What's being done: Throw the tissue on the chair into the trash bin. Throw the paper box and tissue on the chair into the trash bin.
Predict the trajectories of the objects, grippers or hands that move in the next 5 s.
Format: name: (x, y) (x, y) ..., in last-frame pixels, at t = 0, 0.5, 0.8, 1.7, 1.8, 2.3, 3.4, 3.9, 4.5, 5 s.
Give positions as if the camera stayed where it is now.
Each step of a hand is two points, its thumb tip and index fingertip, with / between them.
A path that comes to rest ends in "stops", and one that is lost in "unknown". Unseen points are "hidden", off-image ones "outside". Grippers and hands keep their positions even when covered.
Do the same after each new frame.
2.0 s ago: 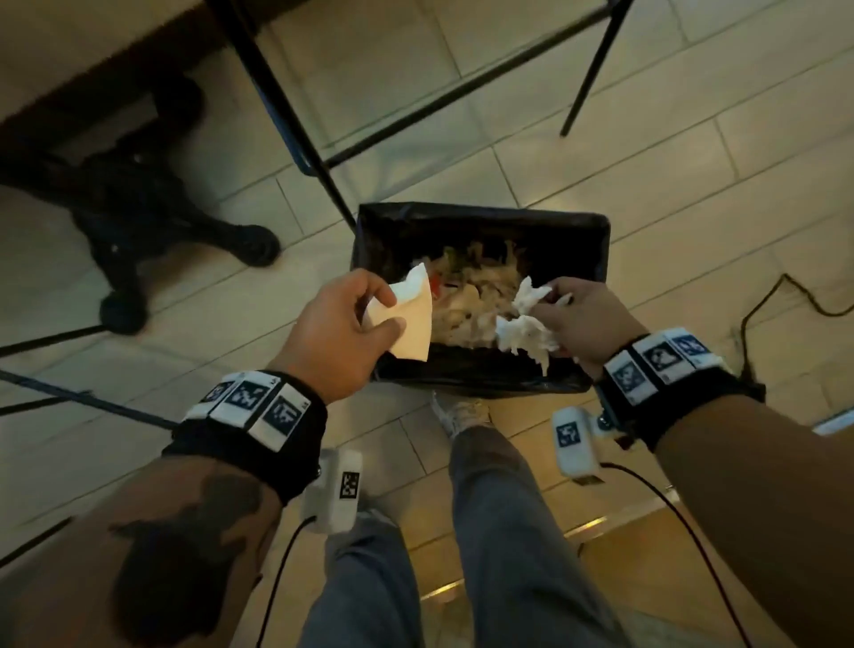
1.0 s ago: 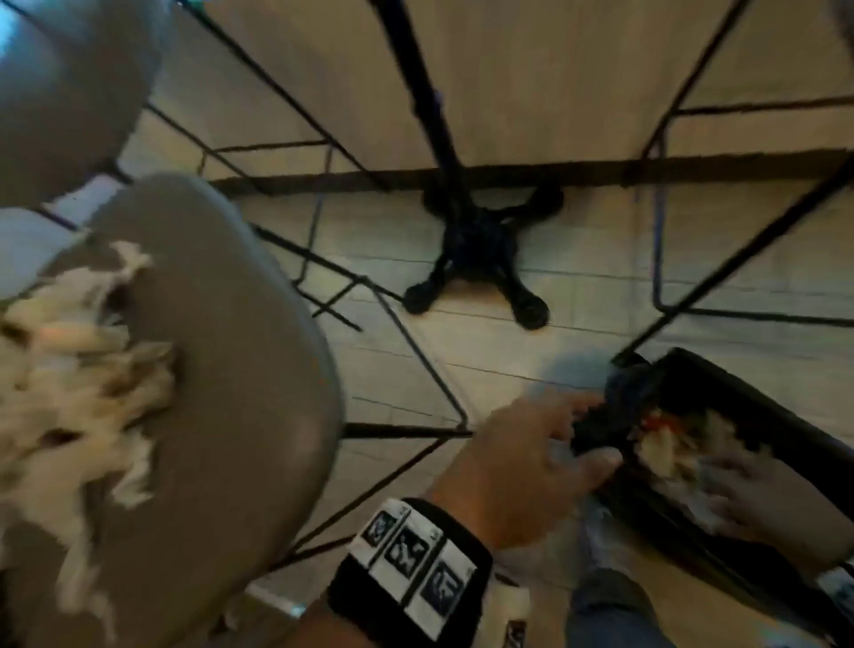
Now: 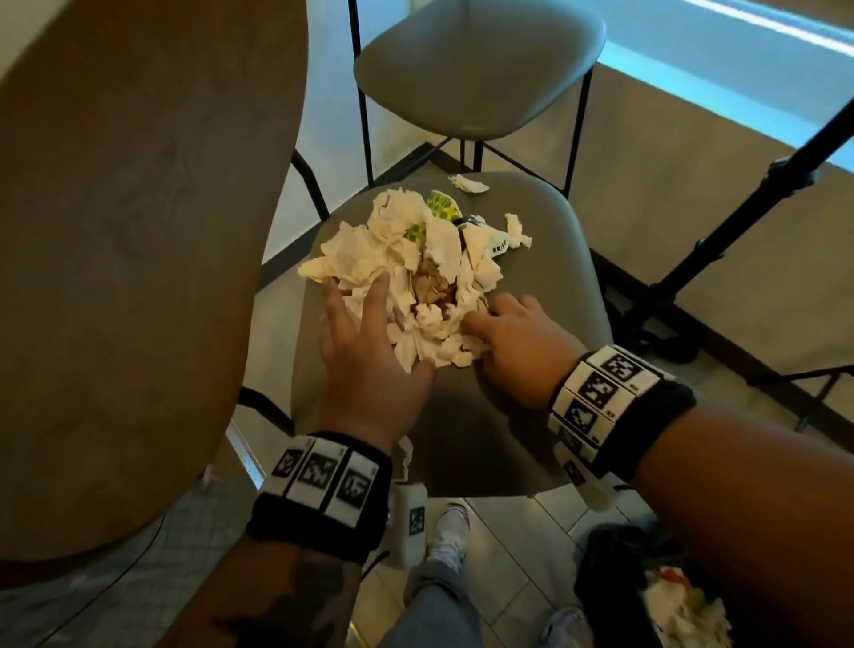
large wad of tissues: (390, 274) (393, 299) (395, 305) (428, 309) (435, 306) (636, 336) (705, 624) (806, 642) hidden hidden
twisted white tissue: (447, 334) (482, 348) (500, 345) (568, 361) (596, 362) (816, 456) outside outside hidden hidden
left hand: (434, 358)/(384, 275) (408, 343)/(380, 301) (409, 341)/(380, 304) (452, 355)/(412, 315) (454, 353)/(418, 308) (684, 411)/(654, 362) (696, 643)/(695, 596) outside/(788, 584) (680, 489)/(678, 439) (445, 350)/(415, 280)
right hand: (477, 355)/(457, 321) (512, 360)/(490, 344) (488, 372)/(508, 356) (578, 360)/(579, 364) (609, 359)/(607, 368) (850, 465)/(846, 470) outside outside (734, 390)/(726, 372) (477, 328)/(478, 211)

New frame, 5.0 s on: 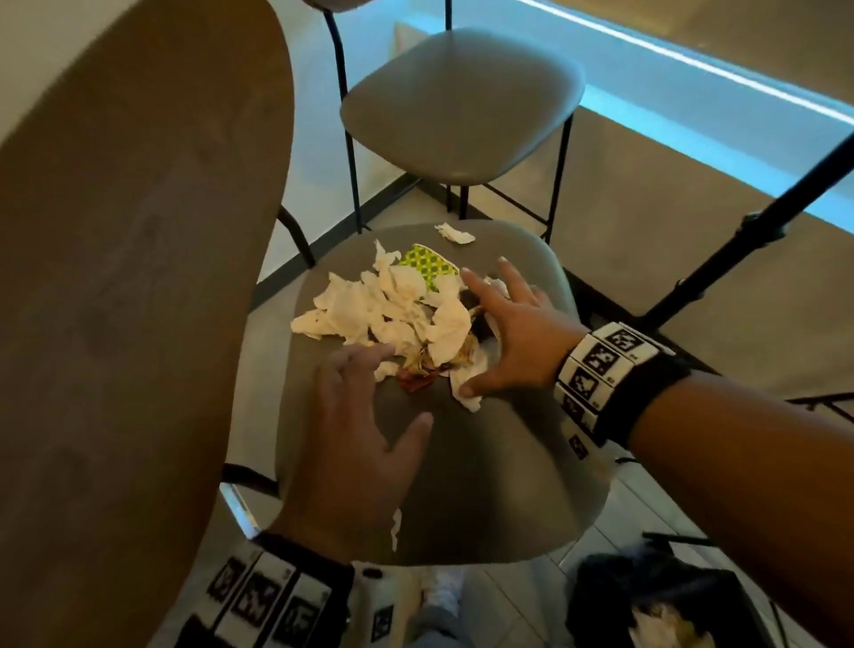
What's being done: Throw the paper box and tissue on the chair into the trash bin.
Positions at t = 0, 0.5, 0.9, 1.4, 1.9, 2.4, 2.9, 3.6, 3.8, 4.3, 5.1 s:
white and brown tissue wad: (451, 345) (467, 366) (474, 383) (435, 375) (426, 366) (434, 372) (461, 364) outside outside outside hidden
crushed paper box with tissue: (488, 305) (493, 330) (502, 348) (560, 348) (590, 335) (616, 355) (722, 362) outside outside outside hidden
left hand: (435, 423)/(404, 352) (479, 392)/(476, 322) (486, 399)/(484, 353) (456, 388)/(450, 354) (442, 379)/(448, 347) (460, 384)/(462, 355) (497, 376)/(505, 357) outside outside outside/(751, 647) outside
right hand: (467, 390)/(467, 270) (481, 378)/(474, 313) (510, 366)/(498, 328) (552, 367)/(556, 328) (576, 357)/(586, 305) (601, 380)/(615, 324) (708, 405)/(742, 330) outside outside outside outside

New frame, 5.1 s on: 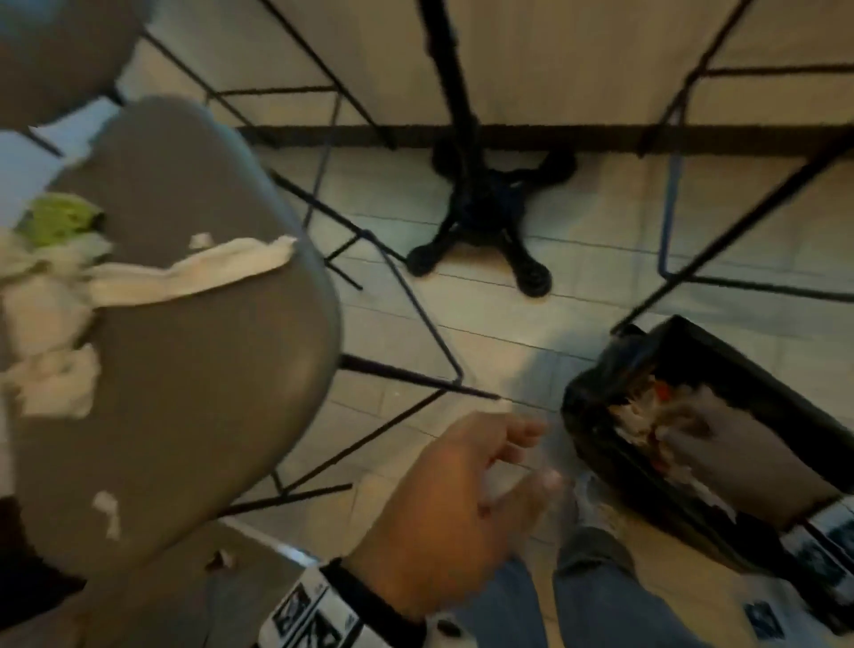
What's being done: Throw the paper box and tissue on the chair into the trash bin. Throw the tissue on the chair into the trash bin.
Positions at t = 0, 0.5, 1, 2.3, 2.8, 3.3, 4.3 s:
long tissue strip: (194, 274) (194, 274) (95, 222) (200, 279) (185, 227) (819, 401) (713, 473)
small torn tissue piece: (50, 157) (50, 157) (50, 157) hidden (74, 178) (846, 356) hidden
ragged white tissue clump: (33, 261) (33, 261) (33, 261) (88, 269) (283, 290) (619, 327) (673, 418)
left hand: (561, 472)/(555, 425) (86, 550)/(9, 496) (35, 451)/(15, 453) (42, 262)/(24, 238) unknown
right hand: (650, 438)/(653, 429) (127, 335)/(92, 240) (88, 244)/(85, 243) (170, 286)/(181, 279) (106, 212)/(89, 195) outside/(844, 375) (730, 482)/(738, 472)

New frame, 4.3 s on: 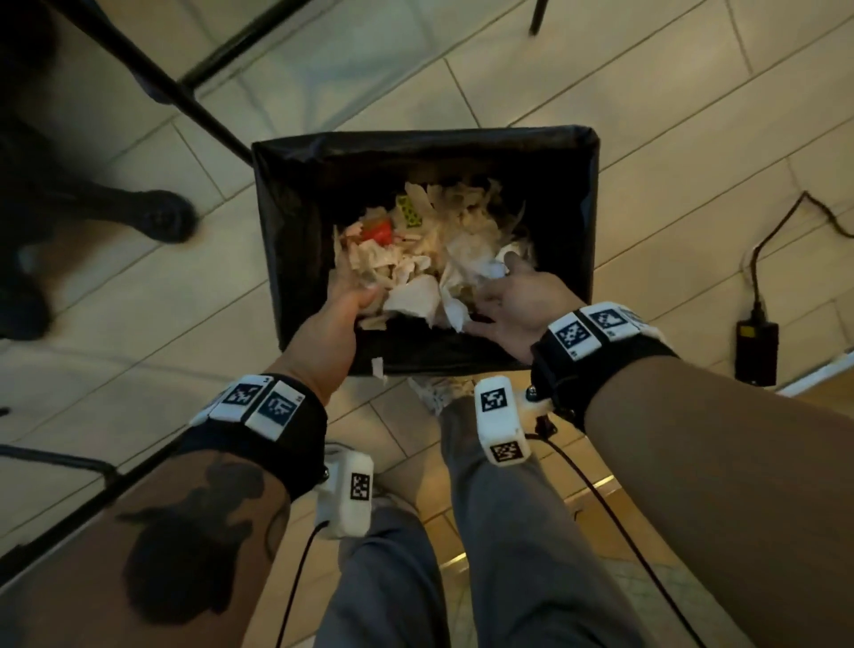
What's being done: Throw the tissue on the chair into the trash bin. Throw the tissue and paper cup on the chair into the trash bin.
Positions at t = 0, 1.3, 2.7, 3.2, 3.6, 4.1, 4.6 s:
green patterned paper cup: hidden hidden hidden hidden hidden (512, 276) (474, 265)

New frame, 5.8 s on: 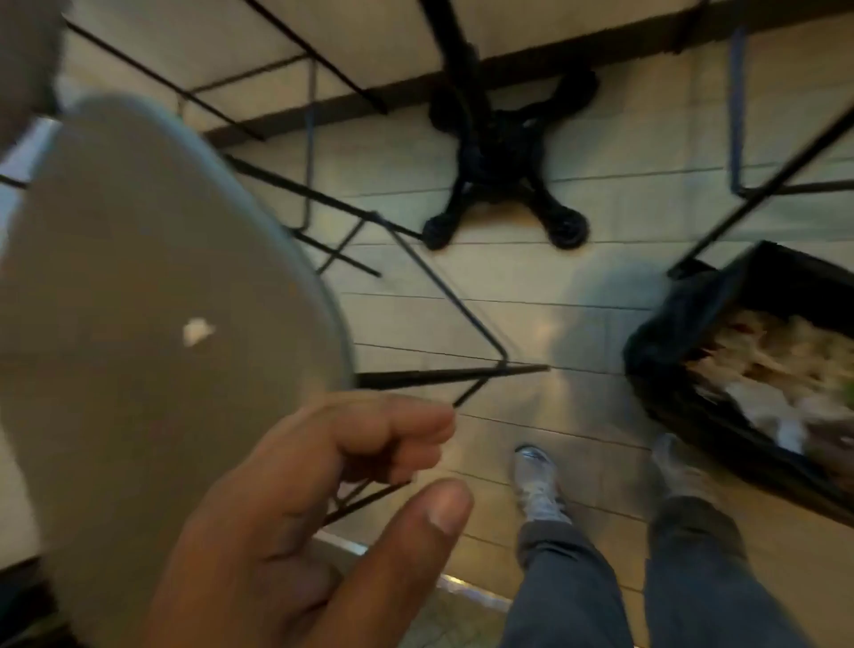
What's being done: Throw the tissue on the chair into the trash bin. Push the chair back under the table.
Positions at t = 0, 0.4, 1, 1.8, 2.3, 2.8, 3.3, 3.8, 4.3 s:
gray chair with wooden backrest: (160, 347) (160, 347) (160, 347) (160, 347) (160, 347) (160, 347) (73, 414) (126, 358) (205, 274)

